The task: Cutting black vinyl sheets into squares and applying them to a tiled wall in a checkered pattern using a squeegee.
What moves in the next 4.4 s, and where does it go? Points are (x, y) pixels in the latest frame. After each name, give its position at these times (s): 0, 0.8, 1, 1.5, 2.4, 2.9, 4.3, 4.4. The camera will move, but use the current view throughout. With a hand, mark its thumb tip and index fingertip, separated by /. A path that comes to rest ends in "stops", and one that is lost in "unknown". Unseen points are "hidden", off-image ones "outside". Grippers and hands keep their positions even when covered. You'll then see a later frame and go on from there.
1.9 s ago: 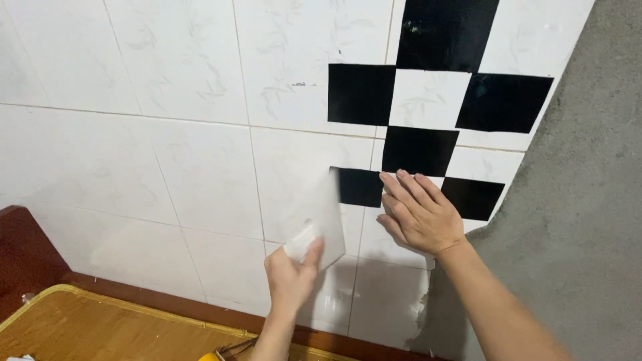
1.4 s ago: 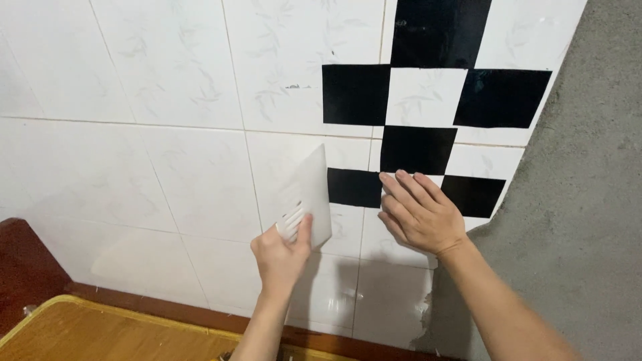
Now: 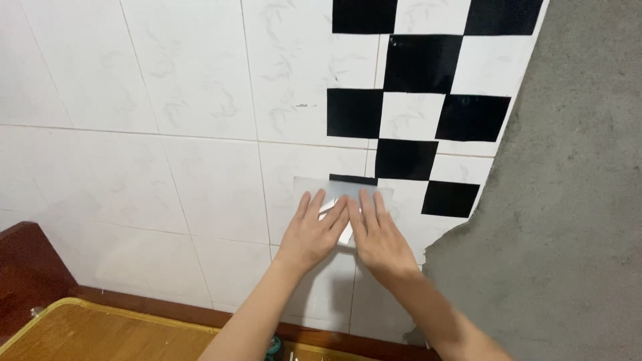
white plastic squeegee: (343, 209) (340, 214) (338, 219) (343, 222) (351, 213) (348, 210) (353, 202) (352, 205)
right hand: (361, 231)/(349, 202) (360, 234)/(347, 206) (359, 236)/(348, 205) (365, 244)/(350, 210) (383, 231)/(357, 198) (385, 231)/(358, 197) (376, 237)/(357, 192) (376, 236)/(356, 192)

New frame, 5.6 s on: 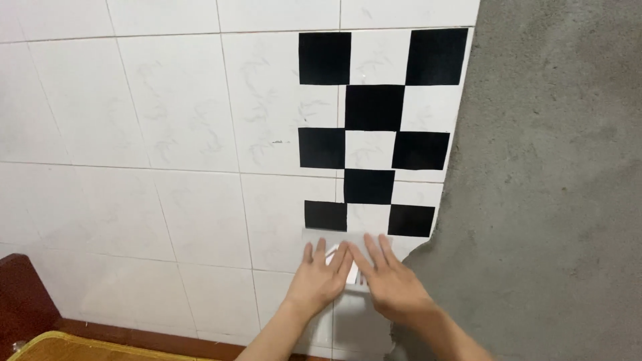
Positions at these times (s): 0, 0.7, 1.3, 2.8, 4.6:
white plastic squeegee: (350, 259) (378, 258) (375, 265) hidden outside
left hand: (340, 274)/(347, 249) (356, 270)/(365, 241) (351, 264)/(365, 242) outside/(361, 356) outside
right hand: (375, 280)/(354, 245) (414, 279)/(394, 242) (416, 287)/(392, 248) unknown

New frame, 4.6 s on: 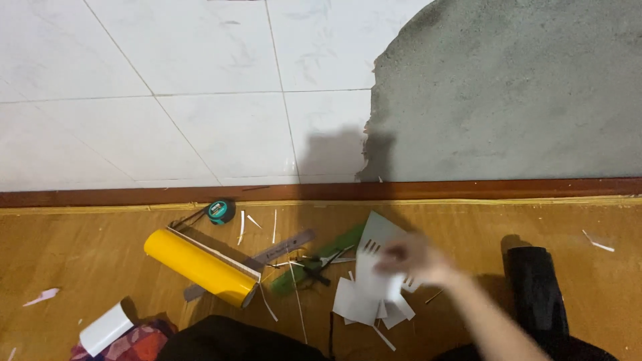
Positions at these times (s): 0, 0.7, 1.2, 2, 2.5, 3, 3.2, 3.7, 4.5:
bunch of white backing paper squares: (369, 296) (378, 236) (394, 223) (390, 224) (354, 248) (355, 246) (363, 249) (433, 211) (377, 272)
black vinyl roll: (535, 296) (535, 296) (535, 296) (535, 296) (535, 296) (535, 296) (535, 296) (535, 296) (538, 280)
left hand: (354, 356)/(365, 327) (354, 261)/(335, 239) unknown
right hand: (382, 264)/(384, 260) (385, 239)/(383, 232) (394, 226)/(397, 219) (389, 230)/(386, 198) (364, 260)/(359, 240) (382, 226)/(359, 219) (364, 233)/(346, 220) (442, 194)/(434, 176) (488, 239)/(518, 241)

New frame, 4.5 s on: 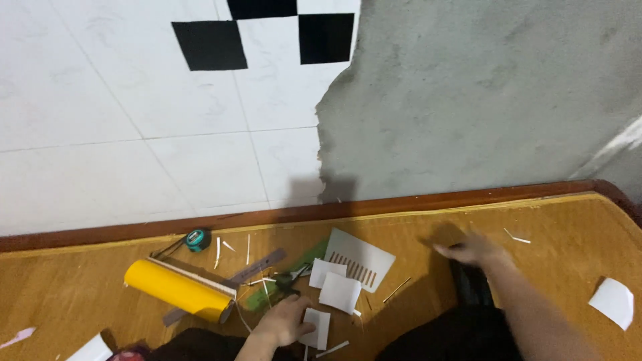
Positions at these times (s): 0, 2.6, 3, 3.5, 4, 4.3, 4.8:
black vinyl roll: (471, 281) (346, 221) (360, 238) (432, 251) (421, 246) stops
yellow vinyl roll: (180, 290) (180, 290) (180, 290) (190, 281) (316, 239) (312, 237) (312, 247)
left hand: (308, 328)/(311, 308) (317, 252)/(321, 252) (307, 298)/(303, 258) (229, 292)/(237, 255) (308, 233)/(302, 194) (306, 231)/(291, 199) (290, 273)/(285, 249)
right hand: (432, 250)/(458, 251) (344, 226)/(359, 196) (363, 262)/(364, 214) (406, 248)/(420, 215) (324, 267)/(317, 217) (321, 263)/(329, 208) (344, 238)/(358, 197)

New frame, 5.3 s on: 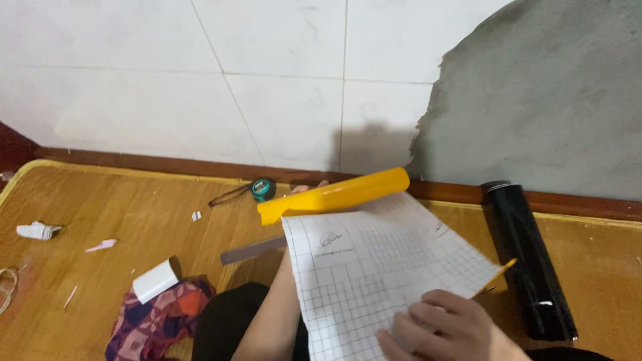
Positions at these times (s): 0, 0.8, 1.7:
yellow vinyl roll: (336, 201) (416, 209) (534, 241)
left hand: (322, 202)/(323, 187) (325, 246)/(336, 194) (322, 269)/(339, 251)
right hand: (393, 336)/(387, 336) (403, 301)/(390, 295) (538, 248)/(511, 219)

